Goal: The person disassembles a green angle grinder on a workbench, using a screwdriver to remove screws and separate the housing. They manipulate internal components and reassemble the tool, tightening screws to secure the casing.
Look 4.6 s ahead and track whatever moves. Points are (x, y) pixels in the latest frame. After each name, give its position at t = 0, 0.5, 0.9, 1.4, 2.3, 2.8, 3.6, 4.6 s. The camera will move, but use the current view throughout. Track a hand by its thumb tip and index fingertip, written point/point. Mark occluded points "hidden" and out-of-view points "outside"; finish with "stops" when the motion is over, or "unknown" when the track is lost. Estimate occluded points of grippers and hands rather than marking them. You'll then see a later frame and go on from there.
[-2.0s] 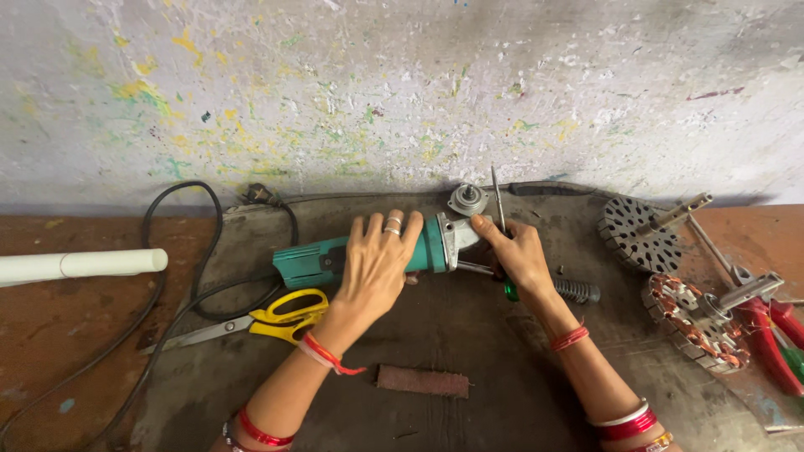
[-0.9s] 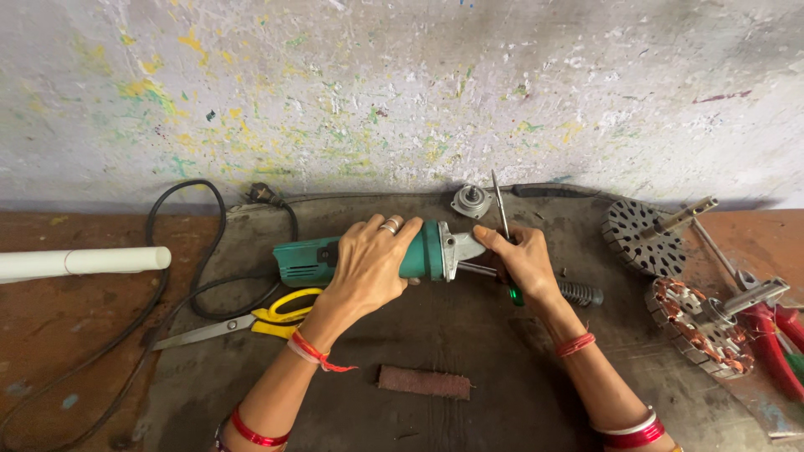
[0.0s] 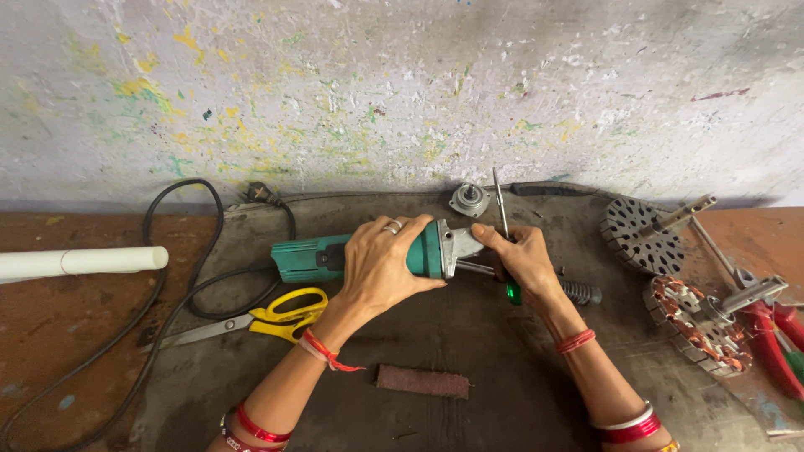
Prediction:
green-handled screwdriver: (506, 237) (502, 239) (503, 240) (504, 239) (553, 231) (577, 235) (501, 249) (506, 246)
left hand: (439, 283)/(426, 218) (455, 285)/(445, 210) (452, 277)/(439, 214) (449, 282)/(440, 214) (450, 279)/(436, 212) (448, 275)/(433, 209) (427, 281)/(417, 207) (416, 284)/(411, 221)
right hand: (477, 228)/(480, 248) (470, 235)/(477, 246) (473, 232)/(478, 251) (479, 228)/(479, 241) (575, 217)/(540, 223) (590, 227)/(547, 228) (476, 223)/(477, 243) (472, 229)/(475, 242)

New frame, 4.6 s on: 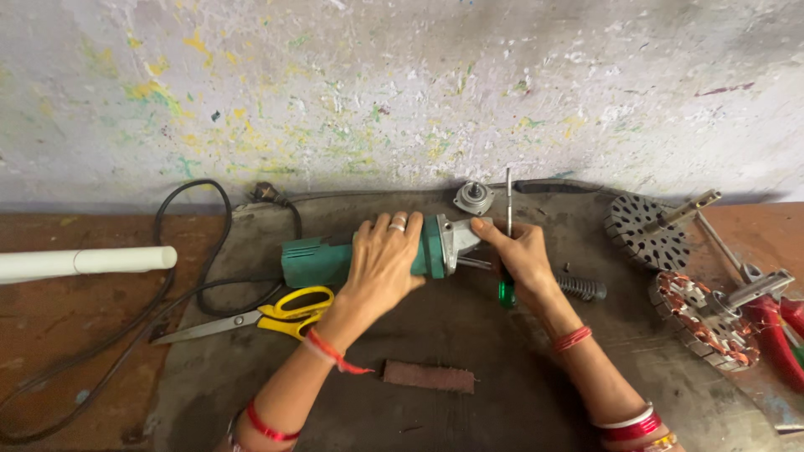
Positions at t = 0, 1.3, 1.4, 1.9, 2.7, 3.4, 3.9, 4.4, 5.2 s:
green-handled screwdriver: (509, 241) (512, 242) (510, 243) (523, 249) (518, 246) (506, 244) (504, 243) (535, 245) (573, 226)
left hand: (419, 278)/(414, 216) (418, 272)/(416, 214) (418, 270)/(416, 214) (420, 270)/(420, 213) (429, 274)/(431, 204) (439, 275)/(430, 201) (447, 281)/(442, 203) (448, 274)/(446, 208) (452, 275)/(445, 209)
right hand: (474, 224)/(478, 238) (468, 262)/(479, 202) (466, 263)/(477, 204) (468, 276)/(477, 217) (466, 274)/(475, 212) (464, 271)/(474, 217) (461, 270)/(470, 217) (511, 225)/(519, 201) (596, 204)/(561, 221)

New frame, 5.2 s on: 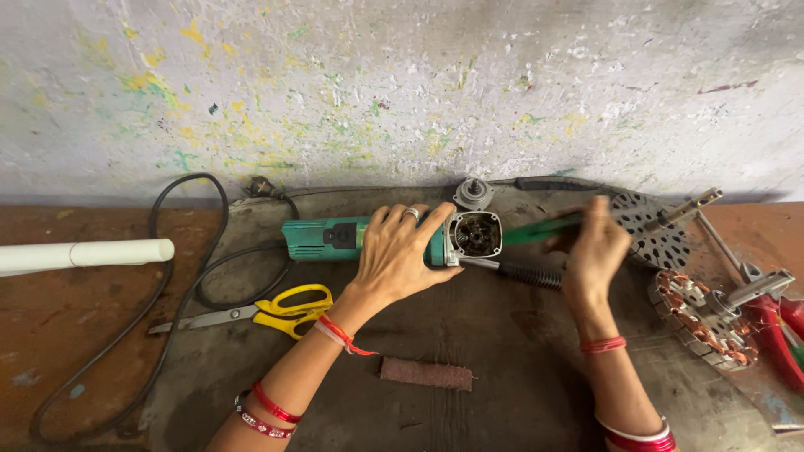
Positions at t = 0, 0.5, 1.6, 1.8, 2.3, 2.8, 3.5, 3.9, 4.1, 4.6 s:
green-handled screwdriver: (578, 222) (610, 230) (567, 233) (518, 241) (509, 248) (508, 246) (510, 237) (505, 245) stops
left hand: (456, 271)/(449, 204) (459, 265)/(447, 198) (456, 264)/(445, 198) (455, 272)/(447, 198) (418, 276)/(400, 213) (422, 276)/(398, 207) (433, 270)/(419, 199) (426, 273)/(415, 215) (428, 270)/(421, 195) (451, 275)/(436, 198)
right hand: (602, 200)/(566, 217) (624, 211)/(615, 219) (567, 203)/(556, 211) (495, 230)/(501, 217) (473, 267)/(479, 219) (474, 268)/(478, 224) (476, 244)/(482, 212) (472, 265)/(478, 210) stops

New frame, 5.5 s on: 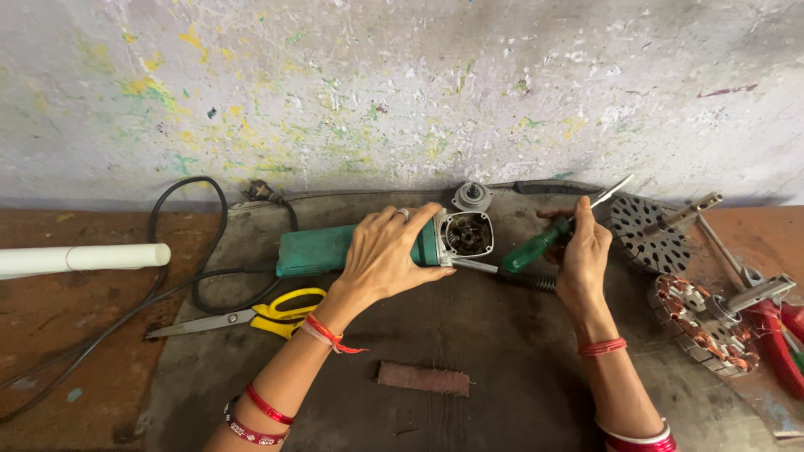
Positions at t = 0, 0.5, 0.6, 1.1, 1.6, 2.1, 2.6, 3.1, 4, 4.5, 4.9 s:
green-handled screwdriver: (563, 226) (615, 228) (574, 224) (591, 222) (603, 214) (568, 223) (566, 224) (579, 223) (585, 220) (564, 219) (569, 221)
right hand: (587, 201)/(552, 219) (646, 219)/(610, 217) (605, 213)/(574, 222) (594, 209)/(566, 215) (621, 204)/(585, 204) (591, 205)/(561, 211) (602, 212)/(570, 217) (602, 208)/(570, 212) (591, 204)/(575, 208) (571, 207)/(555, 210) (585, 209)/(564, 211)

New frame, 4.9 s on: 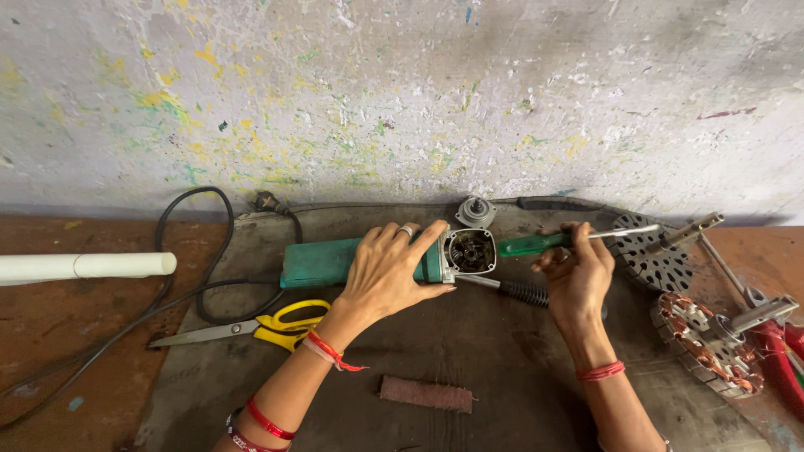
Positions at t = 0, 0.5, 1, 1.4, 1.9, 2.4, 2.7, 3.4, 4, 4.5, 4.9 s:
green-handled screwdriver: (573, 239) (572, 239) (548, 240) (513, 253) (514, 247) (527, 242) (534, 237) (561, 231) (542, 230) (534, 243) (528, 244)
left hand: (450, 290)/(441, 219) (447, 289)/(439, 219) (446, 290)/(436, 221) (447, 291)/(438, 225) (450, 287)/(439, 216) (445, 289)/(439, 219) (447, 288)/(439, 215) (447, 289)/(437, 218) (446, 289)/(435, 206) (432, 289)/(413, 216) (436, 291)/(411, 224)
right hand: (589, 227)/(568, 229) (590, 225)/(569, 227) (566, 233)/(547, 230) (503, 253)/(494, 246) (529, 235)/(513, 235) (540, 230)/(522, 230) (546, 231)/(532, 228) (566, 221)/(542, 221) (546, 214)/(527, 218) (501, 257)/(499, 230) (492, 265)/(494, 233)

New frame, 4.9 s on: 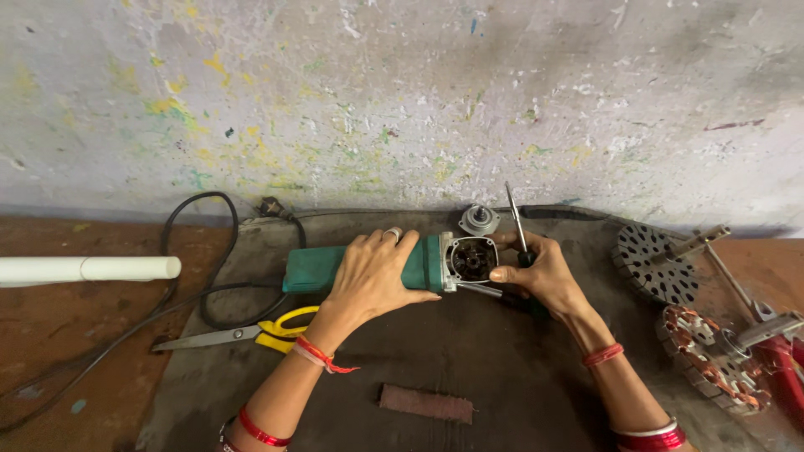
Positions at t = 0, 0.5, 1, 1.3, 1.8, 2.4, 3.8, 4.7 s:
left hand: (433, 298)/(410, 232) (418, 303)/(382, 242) (419, 292)/(404, 226) (429, 298)/(407, 226) (450, 290)/(433, 218) (453, 292)/(446, 226) (443, 299)/(426, 225) (393, 273)/(405, 228)
right hand: (490, 274)/(493, 242) (494, 287)/(495, 252) (493, 275)/(493, 240) (488, 279)/(488, 244) (486, 278)/(483, 248) (495, 257)/(484, 246) (496, 263)/(491, 266) (494, 276)/(492, 249)

